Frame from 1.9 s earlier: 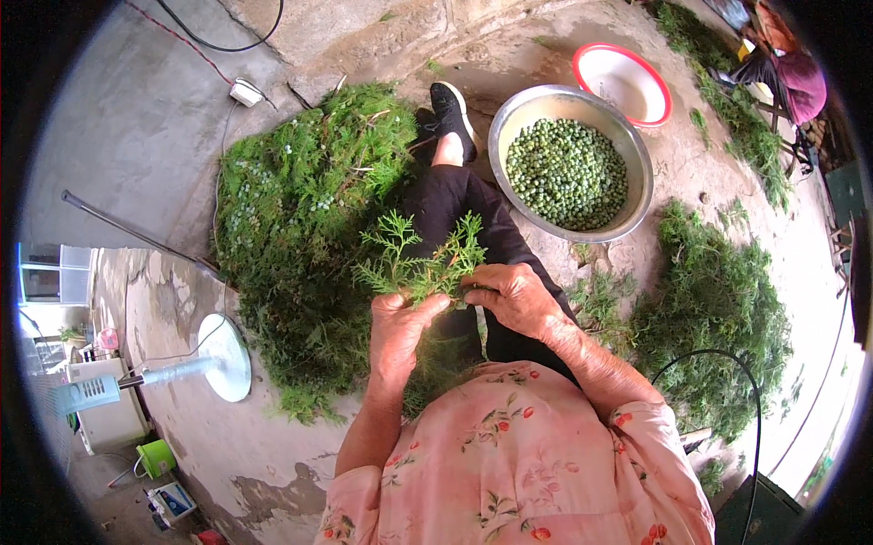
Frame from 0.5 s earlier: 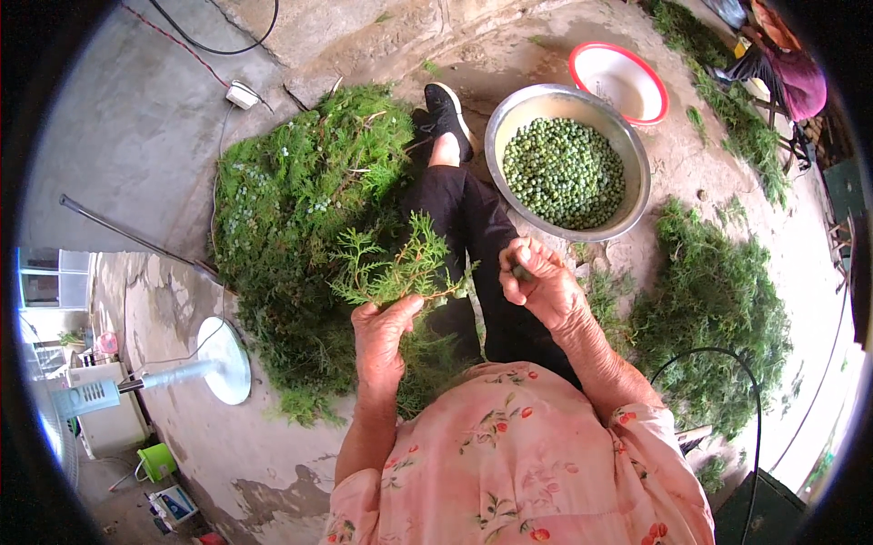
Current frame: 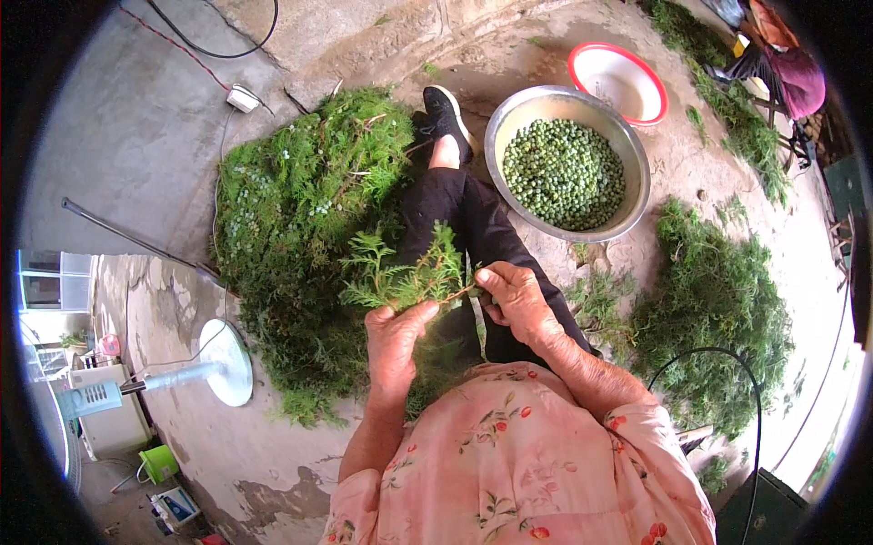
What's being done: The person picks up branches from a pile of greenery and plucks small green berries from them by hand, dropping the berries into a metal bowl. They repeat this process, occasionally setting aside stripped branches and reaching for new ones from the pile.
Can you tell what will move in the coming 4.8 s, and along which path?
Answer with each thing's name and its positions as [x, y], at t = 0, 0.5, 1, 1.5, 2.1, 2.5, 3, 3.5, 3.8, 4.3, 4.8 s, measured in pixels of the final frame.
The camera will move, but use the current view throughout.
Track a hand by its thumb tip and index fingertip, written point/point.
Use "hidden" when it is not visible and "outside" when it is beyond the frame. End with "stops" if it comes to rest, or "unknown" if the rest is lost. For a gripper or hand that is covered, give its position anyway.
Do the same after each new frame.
cypress branch with long woody stem: [406, 277] [398, 273] [392, 274] [413, 272] [332, 270] [279, 278] [257, 315] [283, 307] [327, 281] [408, 209] hidden
left hand: [432, 306]/[426, 303] [416, 299]/[408, 299] [413, 294]/[398, 301] [431, 299]/[422, 297] [325, 265]/[332, 270] [241, 256]/[260, 264] [141, 312]/[162, 309] [160, 307]/[182, 304] [203, 269]/[233, 241] [364, 263]/[367, 251] [385, 279]/[391, 274]
right hand: [477, 274]/[480, 290] [487, 280]/[482, 277] [501, 271]/[496, 278] [450, 300]/[453, 304] [579, 184]/[571, 180] [618, 156]/[612, 152] [530, 192]/[519, 187] [432, 264]/[433, 246] [450, 264]/[456, 257] [522, 244]/[515, 234] [745, 252]/[748, 247]

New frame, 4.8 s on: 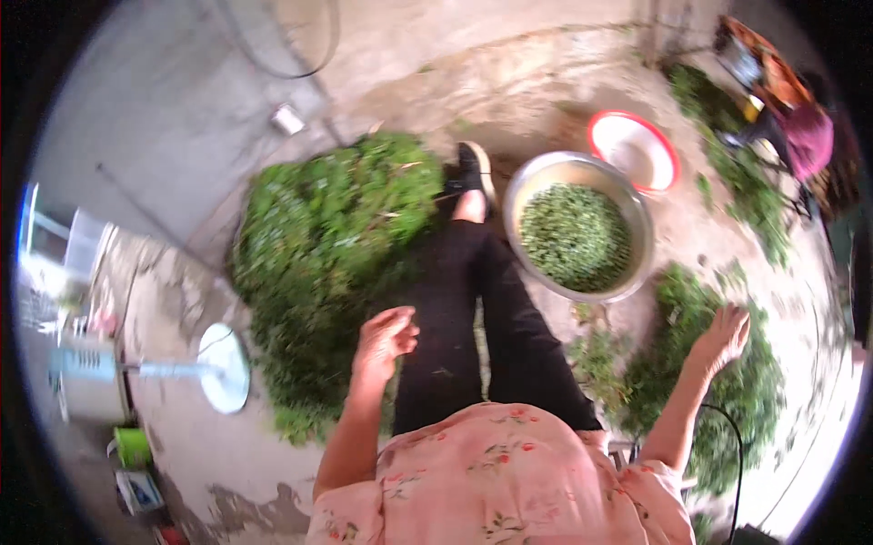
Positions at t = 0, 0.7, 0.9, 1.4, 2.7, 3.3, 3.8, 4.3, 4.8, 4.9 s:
bushy bright green cypress branch: hidden hidden hidden [383, 209] [416, 248] [421, 268] [418, 283] [429, 288] [436, 304] [442, 306]
left hand: [403, 314]/[409, 312] [377, 279]/[379, 277] [371, 239]/[368, 238] [383, 250]/[378, 241] [449, 321]/[446, 309] [427, 301]/[428, 278] [425, 305]/[422, 291] [450, 313]/[437, 289] [448, 311]/[443, 297] [441, 316]/[438, 302]
right hand: [735, 310]/[738, 306] [495, 311]/[491, 306] [487, 314]/[481, 309] [481, 321]/[474, 313] [431, 296]/[435, 292] [450, 329]/[453, 322] [458, 345]/[463, 326] [443, 287]/[449, 273] [478, 272]/[471, 278] [502, 256]/[492, 262]

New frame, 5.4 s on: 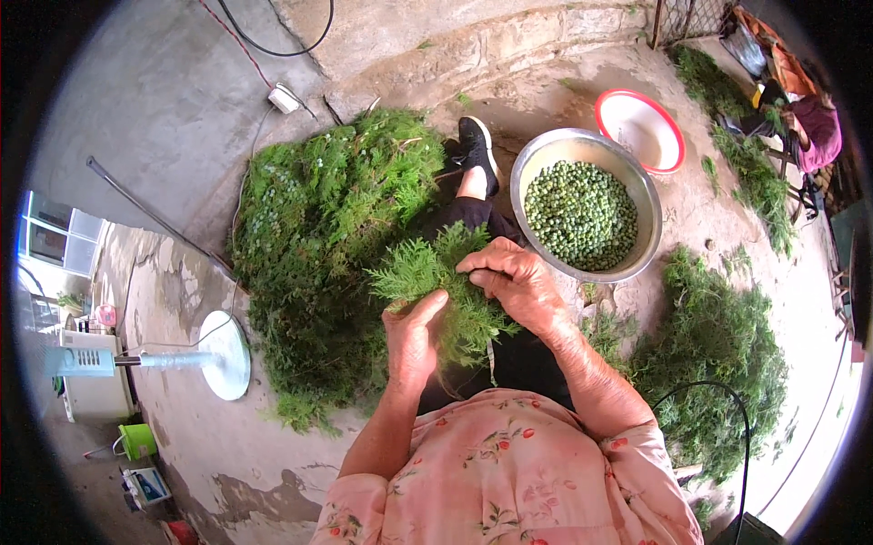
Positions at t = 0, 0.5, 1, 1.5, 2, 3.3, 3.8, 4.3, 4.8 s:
bushy bright green cypress branch: [439, 283] [438, 285] [441, 280] [438, 274] [439, 281] [442, 282] [428, 279] [432, 284] [417, 312]
left hand: [442, 292]/[434, 278] [456, 303]/[454, 291] [450, 298]/[446, 289] [425, 283]/[420, 284] [436, 288]/[431, 272] [437, 284]/[434, 300] [429, 296]/[427, 300] [420, 285]/[427, 296] [409, 290]/[423, 305]
right hand: [474, 276]/[464, 267] [467, 293]/[458, 274] [471, 299]/[465, 278] [527, 251]/[527, 245] [479, 267]/[470, 259] [456, 300]/[451, 282] [526, 251]/[518, 242] [637, 196]/[634, 194] [477, 255]/[466, 246]

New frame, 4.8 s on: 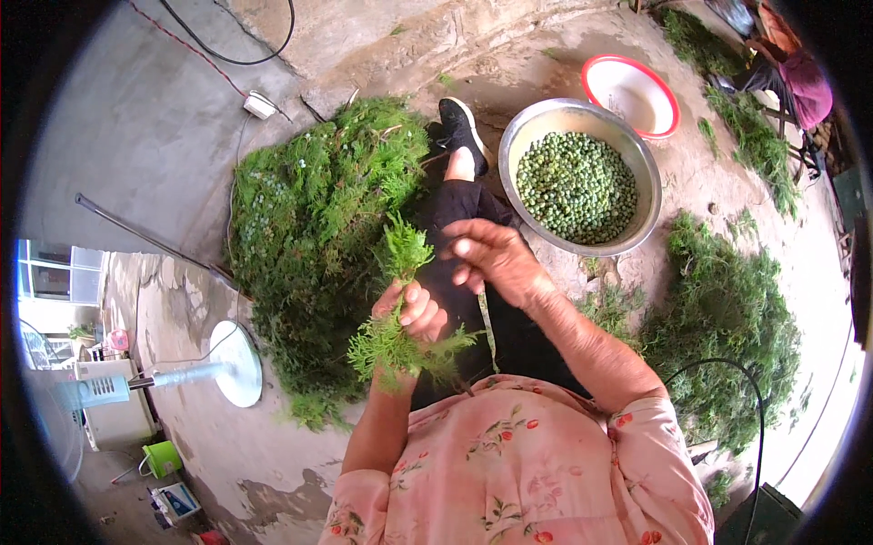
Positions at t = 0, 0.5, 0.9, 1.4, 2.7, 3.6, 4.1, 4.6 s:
bushy bright green cypress branch: [405, 307] [411, 298] [422, 286] [436, 283] [433, 257] [446, 268] [419, 260] [388, 230]
left hand: [396, 284]/[409, 299] [407, 283]/[418, 303] [410, 280]/[425, 296] [421, 283]/[428, 275] [434, 272]/[432, 261] [463, 283]/[453, 272] [420, 272]/[419, 271] [392, 241]/[399, 235]
right hand: [461, 241]/[451, 233] [437, 245]/[434, 234] [557, 166]/[559, 150] [627, 155]/[624, 149] [459, 285]/[462, 271] [465, 278]/[465, 254] [562, 188]/[565, 164] [490, 243]/[497, 193]

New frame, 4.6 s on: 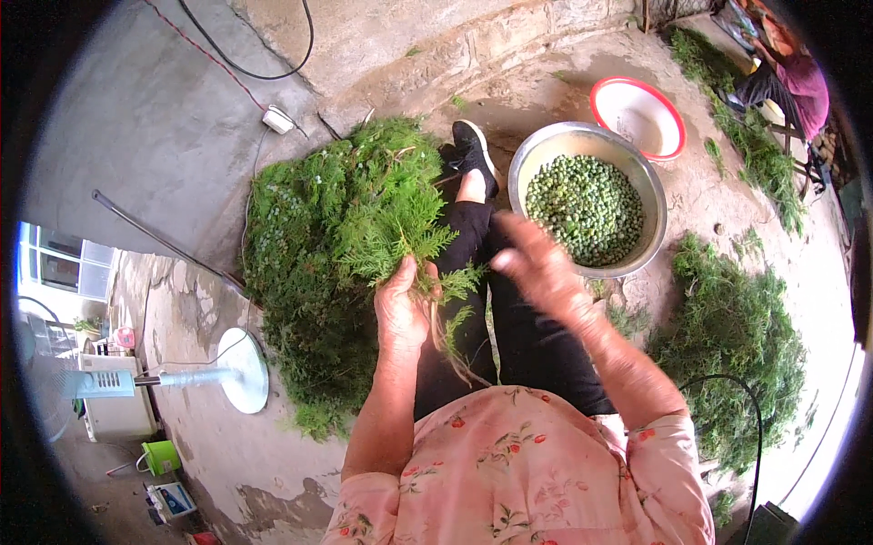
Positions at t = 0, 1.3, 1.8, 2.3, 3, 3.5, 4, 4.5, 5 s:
bushy bright green cypress branch: [402, 248] [739, 327] hidden hidden hidden hidden hidden hidden hidden
small green cypress twig: hidden hidden hidden [572, 238] [566, 224] [508, 266] [500, 306] [606, 314] hidden
left hand: [406, 258]/[413, 253] [397, 288]/[394, 276] [459, 306]/[461, 300] [421, 297]/[425, 291] [439, 287]/[443, 282] [512, 266]/[497, 242] [492, 282]/[494, 286] [456, 276]/[467, 279] [484, 217]/[510, 217]
right hand: [498, 263]/[506, 216] [730, 295]/[727, 307] [597, 261]/[594, 257] [585, 237]/[582, 242] [578, 220]/[571, 223] [525, 264]/[522, 268] [511, 293]/[508, 297] [605, 317]/[604, 313] [603, 340]/[603, 335]

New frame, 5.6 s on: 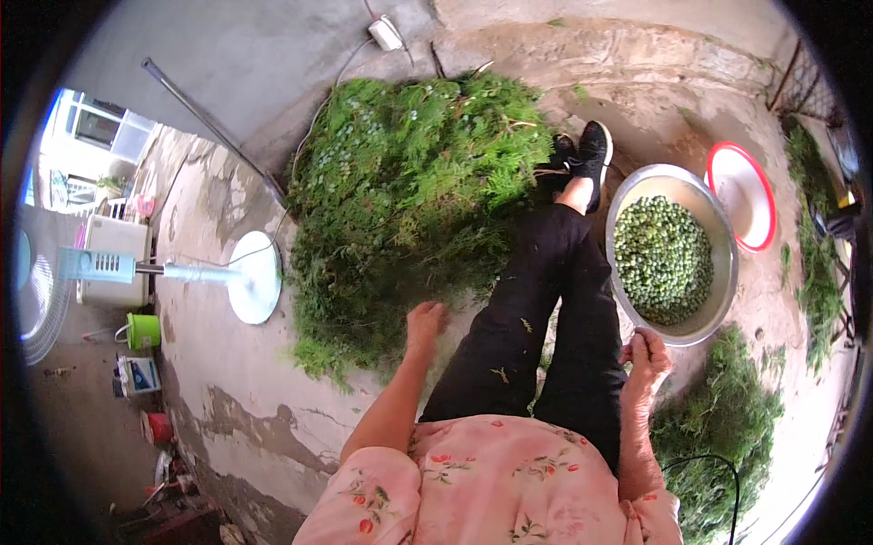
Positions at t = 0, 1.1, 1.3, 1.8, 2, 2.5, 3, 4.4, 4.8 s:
cypress sprig with pale berry clusters: hidden [430, 227] [439, 225] [527, 269] [536, 275] [502, 289] [508, 299] [534, 333] [541, 341]
left hand: [440, 303]/[439, 302] [422, 256]/[423, 270] [430, 266]/[440, 271] [511, 336]/[513, 327] [511, 345]/[503, 315] [519, 331]/[527, 310] [525, 351]/[524, 329] [539, 364]/[530, 349] [549, 371]/[546, 355]
right hand: [635, 340]/[632, 334] [581, 330]/[582, 322] [541, 323]/[538, 314] [506, 314]/[520, 329] [531, 321]/[543, 327] [517, 372]/[533, 329] [543, 367]/[554, 343] [587, 348]/[586, 335] [572, 362]/[574, 349]

